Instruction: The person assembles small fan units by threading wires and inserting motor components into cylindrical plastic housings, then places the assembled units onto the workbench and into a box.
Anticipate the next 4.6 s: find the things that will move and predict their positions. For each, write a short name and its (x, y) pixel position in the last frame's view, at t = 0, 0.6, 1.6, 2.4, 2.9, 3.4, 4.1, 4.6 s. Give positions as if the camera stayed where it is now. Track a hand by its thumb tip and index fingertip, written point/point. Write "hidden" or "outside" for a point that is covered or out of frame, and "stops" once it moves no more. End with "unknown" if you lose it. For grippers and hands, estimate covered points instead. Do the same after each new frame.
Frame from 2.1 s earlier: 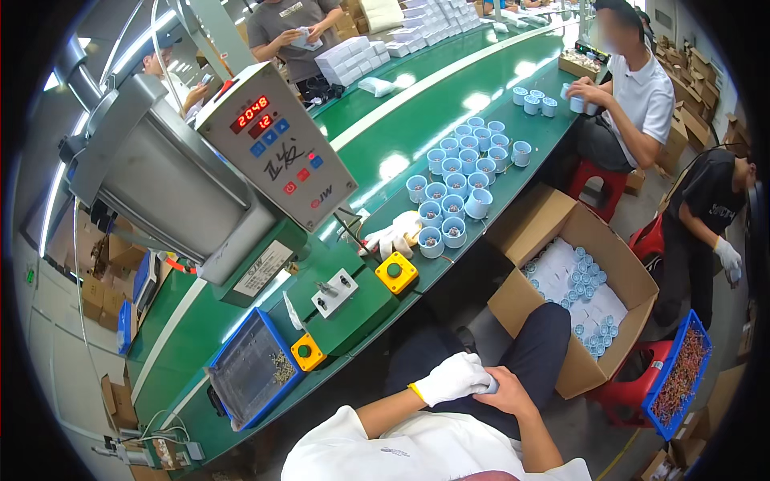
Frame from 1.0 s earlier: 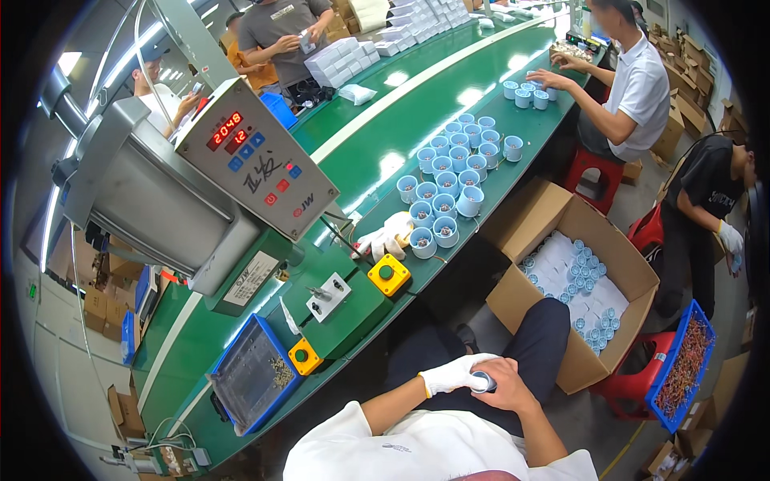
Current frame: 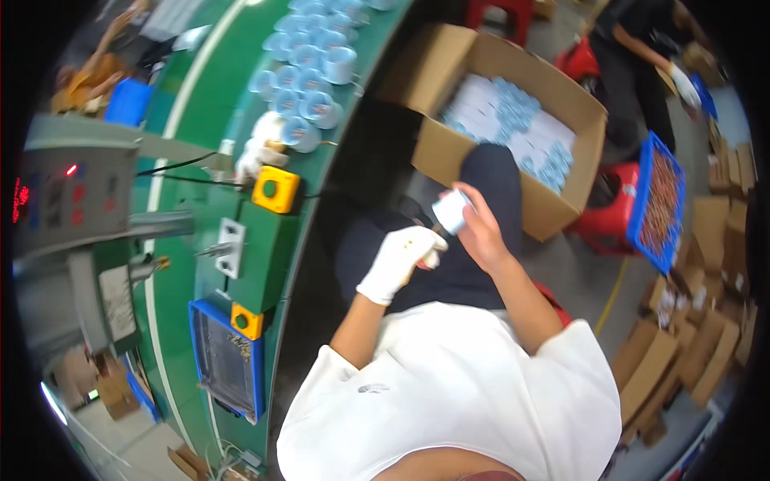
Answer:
light blue plastic housing: (452, 210) (456, 235) (435, 258) (444, 276) (406, 154) (327, 138) (250, 128) (250, 128)
white work glove with yellow cuff: (262, 147) (262, 147) (262, 147) (262, 147) (262, 147) (319, 140) (445, 140) (496, 205)
left hand: (431, 238)/(441, 245) (437, 275)/(444, 281) (433, 259)/(431, 259) (443, 280)/(446, 281) (383, 236)/(382, 218) (388, 273)/(389, 259) (411, 262)/(412, 243) (469, 208)/(470, 198)
right hand: (466, 204)/(452, 186) (440, 258)/(457, 212) (426, 283)/(431, 242) (436, 298)/(430, 264) (406, 160)/(423, 137) (260, 111)/(245, 97) (482, 129)/(438, 112) (496, 203)/(495, 180)

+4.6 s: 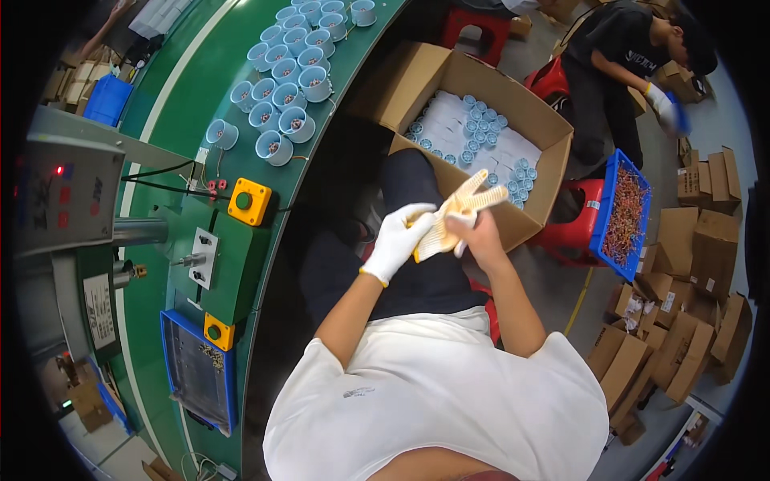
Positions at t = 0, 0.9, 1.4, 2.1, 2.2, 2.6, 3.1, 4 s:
white work glove with yellow cuff: (457, 216) (391, 138) stops
light blue plastic housing: (274, 148) (274, 148) (265, 165) (262, 164) (262, 164) (262, 164) (255, 159) (242, 151)
light blue plastic housing: (296, 124) (296, 124) (262, 138) (241, 153) (241, 153) (241, 153) (237, 147) hidden
left hand: (431, 220)/(432, 210) (381, 190)/(372, 172) (249, 280)/(234, 268) (257, 279)/(241, 261) (250, 270)/(236, 256) (256, 268)/(243, 253) stops
right hand: (457, 215)/(457, 192) (392, 131)/(395, 120) (284, 172)/(275, 162) (250, 119)/(232, 106) (232, 138)/(221, 112) (271, 151)/(224, 138) (252, 153)/(231, 146) (239, 135)/(221, 137)

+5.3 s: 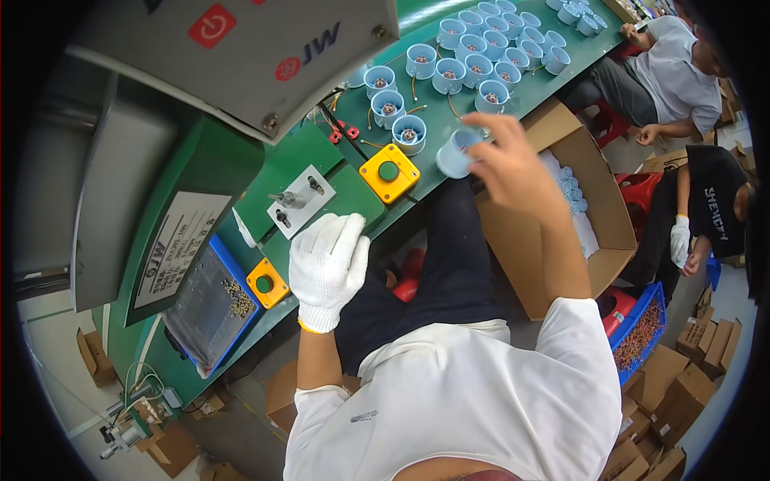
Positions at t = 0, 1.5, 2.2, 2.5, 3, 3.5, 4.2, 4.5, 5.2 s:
light blue plastic housing: (457, 154) (433, 162) stops
light blue plastic housing: (421, 60) (386, 67) hidden hidden hidden hidden hidden hidden hidden
light blue plastic housing: (449, 76) (413, 93) (406, 97) (406, 97) hidden hidden hidden hidden hidden
light blue plastic housing: (476, 70) (476, 70) (475, 71) (459, 79) (433, 109) stops
light blue plastic housing: (492, 96) (492, 96) (495, 79) (481, 100) (462, 138) stops
light blue plastic housing: hidden hidden hidden (485, 50) (485, 50) (485, 50) (461, 53) (423, 58) (413, 52)
pair of light blue plastic housings: hidden hidden hidden (514, 55) (514, 55) (514, 55) (504, 58) (483, 79) (461, 88)
left hand: (357, 239)/(358, 220) (368, 57)/(362, 54) (457, 56)/(445, 48) (439, 79)/(444, 78) (402, 100)/(415, 110) (414, 106)/(424, 112) (446, 39)/(432, 36) (409, 45)/(398, 43) (403, 43)/(390, 42)
right hand: (474, 164)/(474, 152) (416, 109)/(418, 96) (502, 90)/(508, 78) (484, 114)/(490, 103) (459, 153)/(471, 122) (464, 156)/(465, 120) (505, 50)/(494, 42) (485, 79)/(470, 69) (447, 88)/(436, 76)

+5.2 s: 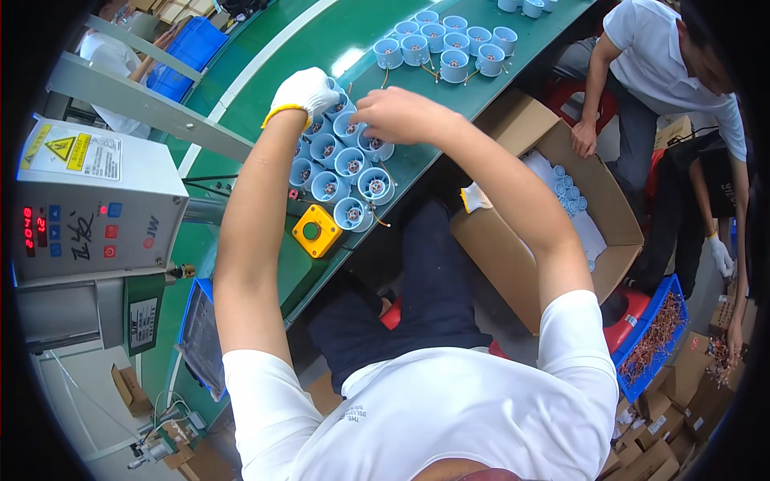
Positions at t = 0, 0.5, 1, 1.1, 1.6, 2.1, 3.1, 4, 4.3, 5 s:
light blue plastic housing: (387, 53) (414, 50) (402, 75) (387, 90) (370, 93) (357, 87) hidden hidden hidden hidden
pair of light blue plastic housings: (455, 57) (452, 58) (440, 81) (435, 99) (411, 115) (393, 112) hidden (385, 115) stops
light blue plastic housing: hidden hidden (406, 35) (406, 35) (406, 35) (406, 35) (409, 43) (369, 61) (349, 71) hidden
pair of light blue plastic housings: hidden hidden hidden hidden (484, 50) (484, 50) (483, 55) (407, 92) (392, 86) (388, 88)
light blue plastic housing: hidden hidden (435, 30) (435, 30) (435, 30) (435, 30) (435, 30) (435, 30) (435, 30) (419, 36)
left hand: (329, 93)/(321, 93) (411, 48)/(387, 50) (386, 66)/(375, 62) (374, 76)/(367, 69) (357, 81)/(353, 76) (347, 76)/(343, 70) (427, 35)/(407, 31) (367, 58)/(358, 53) (368, 54)/(360, 56) (432, 46)/(406, 45)
right hand: (370, 130)/(358, 121) (464, 50)/(461, 43) (451, 71)/(448, 71) (442, 91)/(437, 87) (418, 113)/(410, 108) (398, 112)/(389, 107) (493, 52)/(485, 44) (413, 92)/(409, 87) (397, 86)/(389, 78) (510, 35)/(502, 28)

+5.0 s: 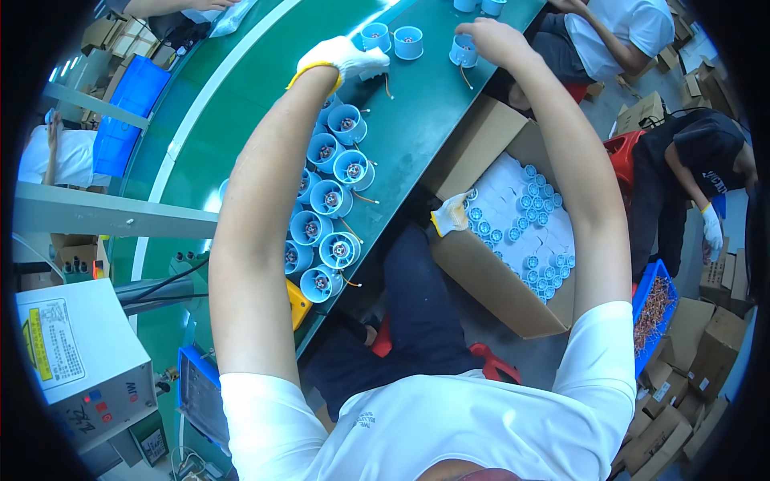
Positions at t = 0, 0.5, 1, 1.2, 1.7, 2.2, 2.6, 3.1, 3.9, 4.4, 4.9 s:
light blue plastic housing: (371, 65) (392, 47) (392, 165) (391, 231) (368, 217) (365, 216) (365, 216) (365, 216) hidden hidden hidden
pair of light blue plastic housings: (464, 51) (423, 53) (425, 112) (401, 154) (394, 165) (404, 158) (404, 158) (404, 158) hidden hidden hidden
light blue plastic housing: hidden hidden hidden (377, 38) (377, 38) (377, 38) (381, 36) (391, 119) hidden hidden hidden
left hand: (388, 65)/(359, 65) (394, 56)/(377, 53) (393, 176)/(383, 170) (380, 215)/(369, 213) (373, 223)/(363, 221) (415, 335)/(409, 320) (354, 355)/(350, 350) (364, 352)/(359, 345) (415, 357)/(410, 356) (460, 309)/(443, 312) (538, 245)/(528, 246)
right hand: (475, 41)/(466, 33) (426, 46)/(416, 35) (427, 102)/(430, 90) (405, 143)/(410, 129) (396, 160)/(409, 151) (404, 68)/(409, 51) (388, 47)/(397, 34) (390, 120)/(395, 86) (494, 298)/(491, 295) (555, 323)/(546, 328) (528, 265)/(539, 260)

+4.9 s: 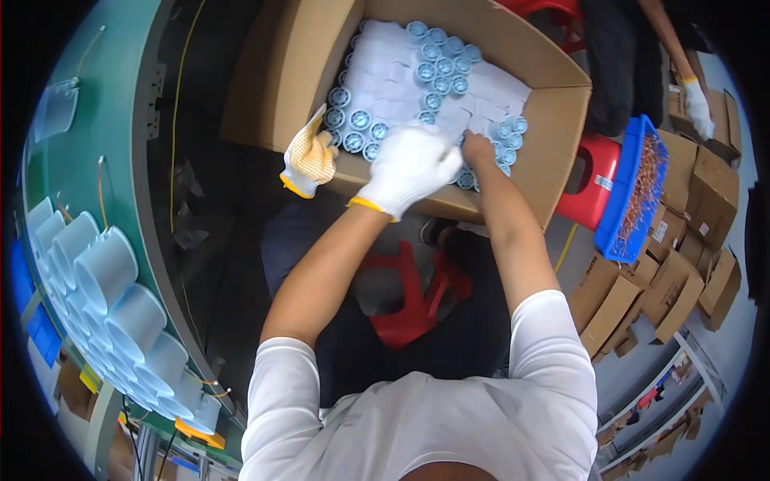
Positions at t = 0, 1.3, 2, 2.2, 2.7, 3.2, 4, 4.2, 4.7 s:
light blue plastic housing: hidden (609, 235) (490, 164) (491, 166) (470, 167) (463, 168) (456, 164) (458, 167) (460, 158)
small wired metal component: hidden hidden (452, 141) (456, 142) (467, 171) (460, 172) (449, 159) (451, 161) (454, 151)
left hand: (446, 150)/(430, 153) (476, 166)/(464, 174) (445, 136)/(451, 149) (451, 149)/(446, 154) (458, 179)/(446, 191) (456, 173)/(438, 190) (448, 166)/(445, 148) (449, 169)/(449, 154) (448, 152)/(449, 146)
right hand: (451, 146)/(463, 133) (595, 232)/(613, 210) (484, 170)/(483, 134) (480, 175)/(489, 138) (463, 172)/(469, 150) (456, 175)/(460, 150) (450, 174)/(454, 145) (442, 179)/(452, 148) (449, 169)/(464, 140)

